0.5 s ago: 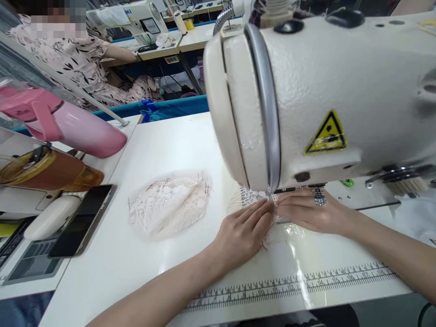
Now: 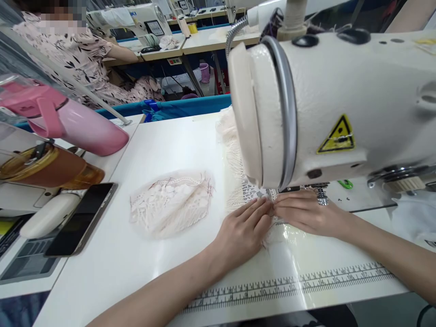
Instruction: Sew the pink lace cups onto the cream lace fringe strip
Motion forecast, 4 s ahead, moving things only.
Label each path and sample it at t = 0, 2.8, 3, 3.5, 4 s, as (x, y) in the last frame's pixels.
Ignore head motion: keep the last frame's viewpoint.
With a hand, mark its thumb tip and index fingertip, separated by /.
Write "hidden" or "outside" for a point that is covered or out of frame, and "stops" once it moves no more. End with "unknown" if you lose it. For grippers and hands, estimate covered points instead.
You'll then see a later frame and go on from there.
pink lace cup: (255, 207) (253, 197) (253, 197) (253, 193) (253, 192)
left hand: (263, 223)/(274, 217) (260, 211)/(267, 206) (258, 212)/(265, 203) (255, 213)/(268, 197) (259, 213)/(268, 197)

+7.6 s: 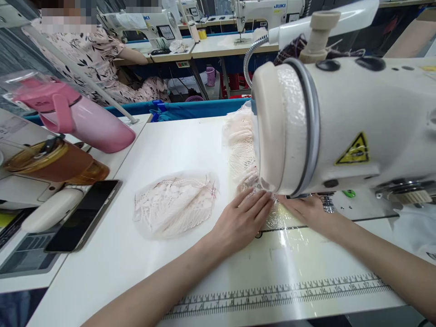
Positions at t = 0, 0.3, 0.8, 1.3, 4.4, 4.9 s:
pink lace cup: (176, 204) (176, 204) (176, 204) (176, 204) (259, 222) (254, 216)
left hand: (265, 215)/(273, 201) (267, 214)/(270, 200) (267, 213)/(269, 199) (266, 212)/(268, 197) (270, 212)/(275, 196) (240, 251)/(252, 240)
right hand: (288, 206)/(273, 197) (280, 212)/(273, 199) (286, 208)/(273, 201) (286, 201)/(277, 196) (293, 202)/(277, 199) (296, 210)/(282, 208)

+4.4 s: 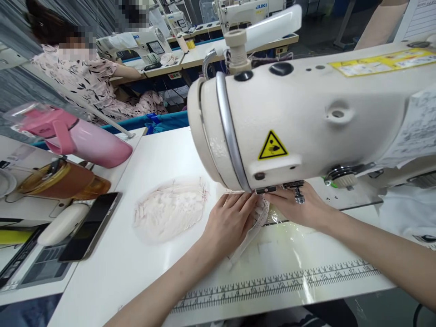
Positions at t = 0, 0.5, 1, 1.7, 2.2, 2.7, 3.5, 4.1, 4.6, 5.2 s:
pink lace cup: (249, 220) (243, 215) (246, 201) (248, 203) (248, 201) (247, 199) (240, 194) (241, 192) (242, 191) (242, 187)
cream lace fringe strip: hidden hidden (217, 156) (218, 155) (215, 157) (217, 154) (220, 151) (220, 149) stops
left hand: (254, 210)/(260, 194) (223, 248)/(234, 238) (244, 207)/(250, 212) (247, 212)/(260, 201) (248, 214)/(261, 198) (254, 215)/(263, 196) (243, 210)/(256, 201) (250, 212)/(254, 198) (255, 213)/(256, 198) (255, 212)/(258, 197)
right hand: (280, 198)/(264, 197) (281, 206)/(268, 205) (272, 209)/(264, 207) (273, 208)/(262, 214) (276, 203)/(265, 208) (277, 198)/(269, 207) (269, 206)/(259, 207) (270, 206)/(261, 206) (272, 205)/(264, 201) (276, 198)/(261, 198)

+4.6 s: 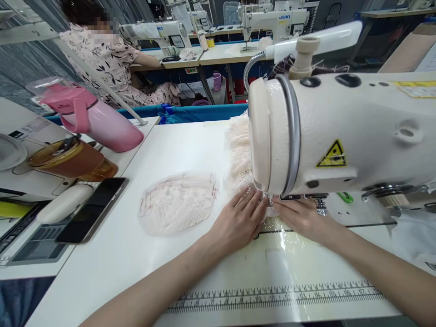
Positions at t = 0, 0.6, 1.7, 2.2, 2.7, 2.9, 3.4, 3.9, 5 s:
pink lace cup: (253, 193) (254, 190) (253, 195) (255, 205) (256, 207) (253, 207) (252, 206) (251, 203) (253, 197)
left hand: (266, 217)/(268, 202) (266, 216)/(270, 201) (256, 212)/(261, 208) (261, 223)/(254, 230) (264, 229)/(264, 227) (261, 228)/(271, 204) (254, 218)/(268, 203) (262, 222)/(269, 202) (264, 222)/(268, 217)
right hand: (283, 211)/(274, 206) (289, 205)/(273, 203) (282, 211)/(274, 210) (279, 226)/(273, 230) unknown

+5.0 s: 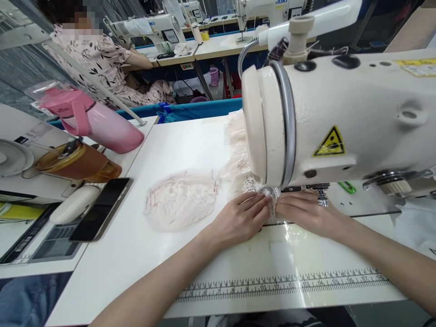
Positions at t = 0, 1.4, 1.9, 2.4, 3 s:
pink lace cup: (253, 191) (248, 180) (248, 177) (248, 173) (245, 172)
left hand: (266, 215)/(269, 210) (263, 210)/(273, 196) (264, 208)/(271, 194) (264, 206)/(269, 194) (262, 205)/(267, 193)
right hand: (287, 207)/(278, 211) (287, 197)/(274, 200) (291, 198)/(276, 192) (281, 203)/(272, 193) (279, 207)/(268, 190)

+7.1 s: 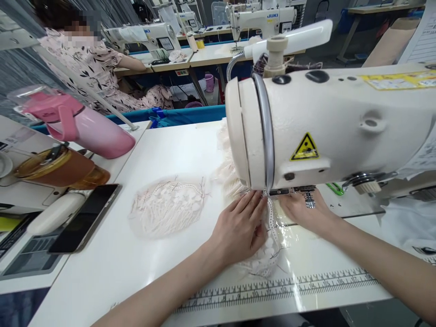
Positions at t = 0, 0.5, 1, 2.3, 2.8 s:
pink lace cup: (258, 236) (255, 233) (254, 230) (252, 213) (251, 210)
left hand: (263, 225)/(268, 199) (254, 190)/(253, 190) (265, 262)/(266, 257) (261, 225)/(263, 230) (261, 227)/(268, 223)

